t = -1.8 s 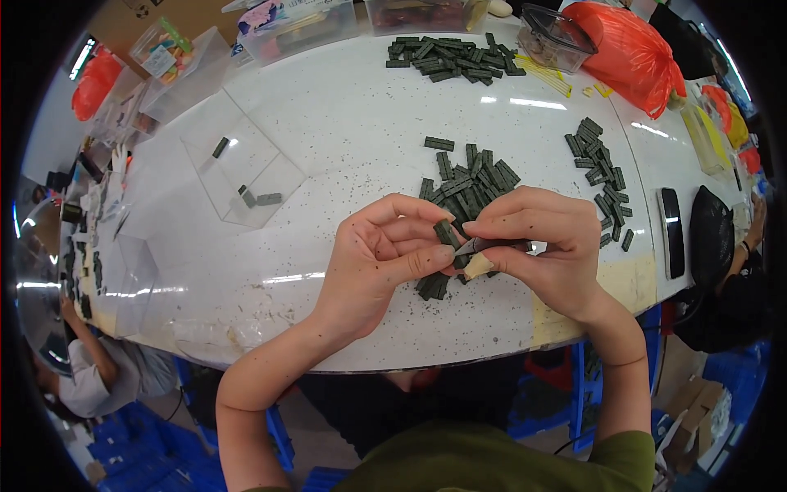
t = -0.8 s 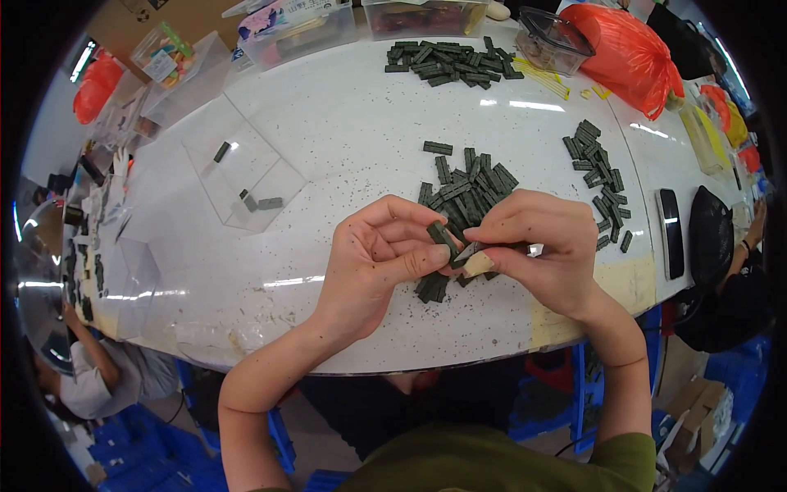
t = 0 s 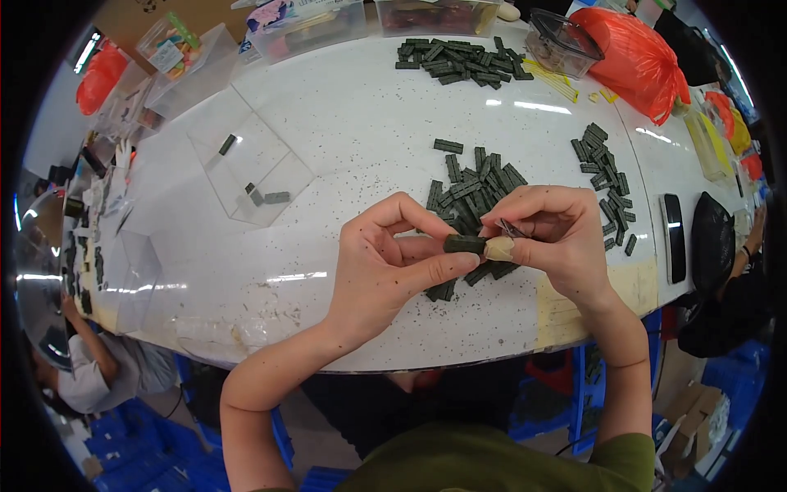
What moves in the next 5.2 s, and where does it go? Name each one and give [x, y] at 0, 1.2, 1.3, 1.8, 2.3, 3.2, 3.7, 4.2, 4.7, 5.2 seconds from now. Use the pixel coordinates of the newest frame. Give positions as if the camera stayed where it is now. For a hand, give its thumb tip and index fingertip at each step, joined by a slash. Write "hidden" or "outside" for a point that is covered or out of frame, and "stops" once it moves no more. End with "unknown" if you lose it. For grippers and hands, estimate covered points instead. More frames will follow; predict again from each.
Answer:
small metal craft knife: [512, 230] [484, 250] [483, 250] [481, 252] [485, 232] [492, 194] [459, 168] [509, 124] [496, 122] [574, 45]
dark green plastic piece: [465, 245] [460, 243] [460, 243] [456, 242] [459, 246] [419, 198] [327, 189] [238, 141] stops
dark green plastic piece: hidden hidden hidden hidden hidden hidden hidden hidden [440, 132] [487, 38]
clear rectangular plastic box: [250, 160] [250, 160] [250, 160] [250, 160] [250, 160] [250, 160] [250, 160] [234, 153] [227, 170] [227, 170]
left hand: [461, 262]/[448, 223] [450, 256]/[458, 208] [450, 259]/[457, 212] [451, 262]/[452, 213] [450, 268]/[450, 218] [414, 213]/[426, 170] [325, 164]/[326, 135] [302, 190]/[283, 187] [429, 147]/[437, 129] [466, 36]/outside
right hand: [501, 261]/[491, 222] [488, 264]/[477, 238] [487, 265]/[476, 239] [488, 259]/[482, 238] unknown

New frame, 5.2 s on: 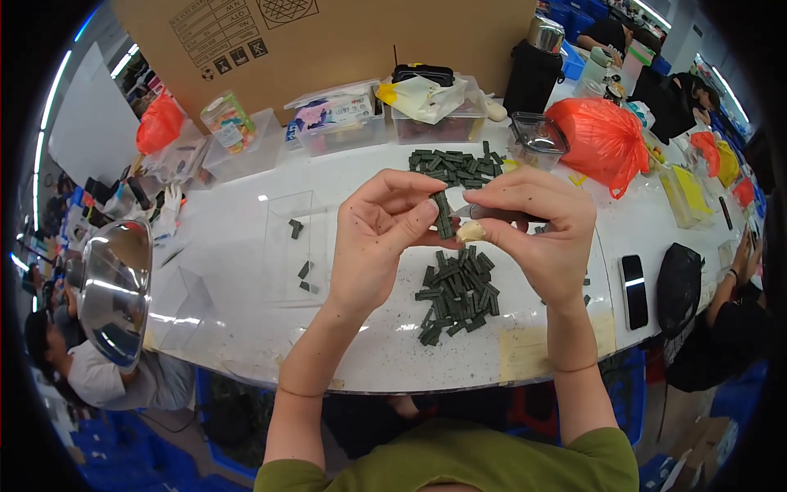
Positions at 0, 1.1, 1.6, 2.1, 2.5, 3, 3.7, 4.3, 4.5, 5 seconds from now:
small metal craft knife: [484, 213] hidden [463, 238] [463, 238] [456, 245] [468, 243] [500, 248] [503, 242] [501, 250] [491, 243]
dark green plastic piece: [443, 215] [445, 232] [445, 231] [443, 230] [441, 228] [446, 237] [449, 249] [454, 245] [462, 260] [455, 242]
left hand: [433, 217]/[438, 185] [443, 248]/[446, 201] [442, 249]/[444, 202] unknown

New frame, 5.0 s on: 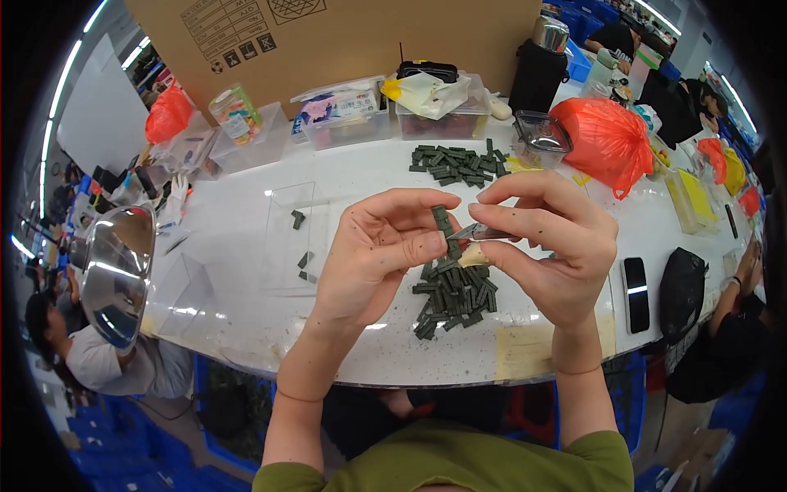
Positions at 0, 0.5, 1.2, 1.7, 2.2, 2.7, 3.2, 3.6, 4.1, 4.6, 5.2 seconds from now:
small metal craft knife: [482, 232] [478, 240] [476, 240] [468, 246] [475, 234] [475, 233] [495, 206] [482, 228] [464, 215] [470, 214] [510, 211]
dark green plastic piece: [446, 231] [448, 234] [448, 233] [445, 229] [445, 231] [445, 229] [433, 226] [436, 241] [288, 223] stops
left hand: [440, 245]/[449, 193] [441, 250]/[451, 195] [443, 249]/[452, 195] [441, 246]/[449, 196] [437, 245]/[443, 199] [435, 240]/[443, 198] [433, 248]/[401, 226] [430, 259]/[403, 232] [242, 212]/[234, 193] [247, 368]/[255, 372] [425, 413]/[436, 401]
right hand: [478, 250]/[478, 220] [476, 252]/[479, 228] [476, 248]/[482, 227] [479, 250]/[473, 228] [476, 246]/[475, 221] [477, 244]/[475, 213] [481, 224]/[478, 198] [474, 241]/[469, 217] [457, 240]/[451, 209] [469, 240]/[461, 201] [493, 240]/[485, 199]

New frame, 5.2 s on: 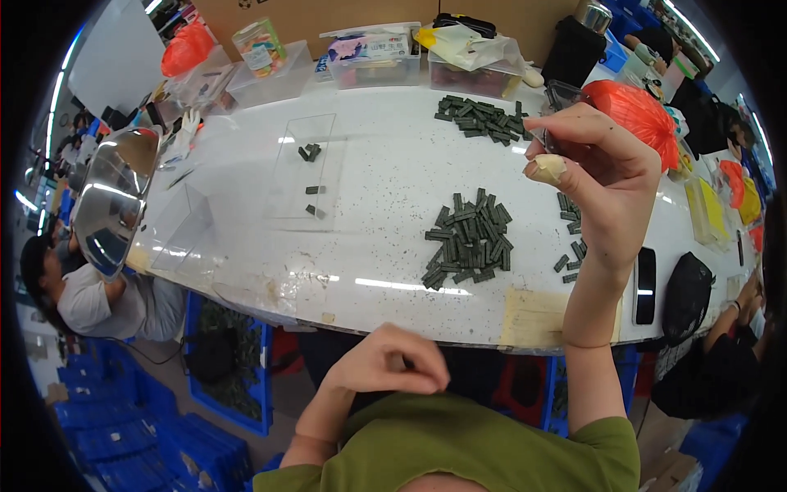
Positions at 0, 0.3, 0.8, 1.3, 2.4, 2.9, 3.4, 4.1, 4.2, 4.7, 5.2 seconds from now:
small metal craft knife: [548, 140] [536, 149] [528, 144] [535, 142] [517, 159] [512, 162] [508, 160] [530, 155] [533, 155] [538, 156] [521, 156]
dark green plastic piece: hidden hidden [434, 229] [474, 136] [485, 148] [483, 153] [483, 152] [482, 150] [483, 147] [488, 149] [481, 151]
left hand: [425, 369]/[438, 357] [436, 258]/[439, 231] [415, 228]/[435, 215] [466, 143]/[479, 124] [477, 158]/[488, 112] [474, 165]/[484, 120] unknown
right hand: [528, 170]/[524, 123] [523, 175]/[523, 134] [511, 169]/[509, 131] [518, 168]/[519, 128] [510, 176]/[514, 140] [508, 181]/[511, 140] [509, 172]/[511, 139] [519, 172]/[520, 140] [518, 173]/[517, 138] [521, 179]/[516, 138] [518, 172]/[523, 140]

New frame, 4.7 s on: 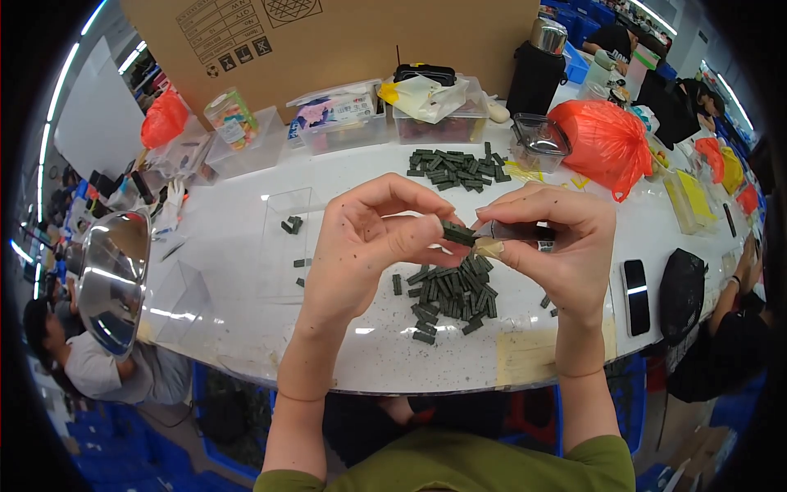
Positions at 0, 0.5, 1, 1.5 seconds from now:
small metal craft knife: [505, 230] [489, 235] [481, 244] [480, 245]
right hand: [492, 252]/[482, 218] [488, 248]/[488, 222] [479, 258]/[480, 228] [477, 257]/[480, 227]

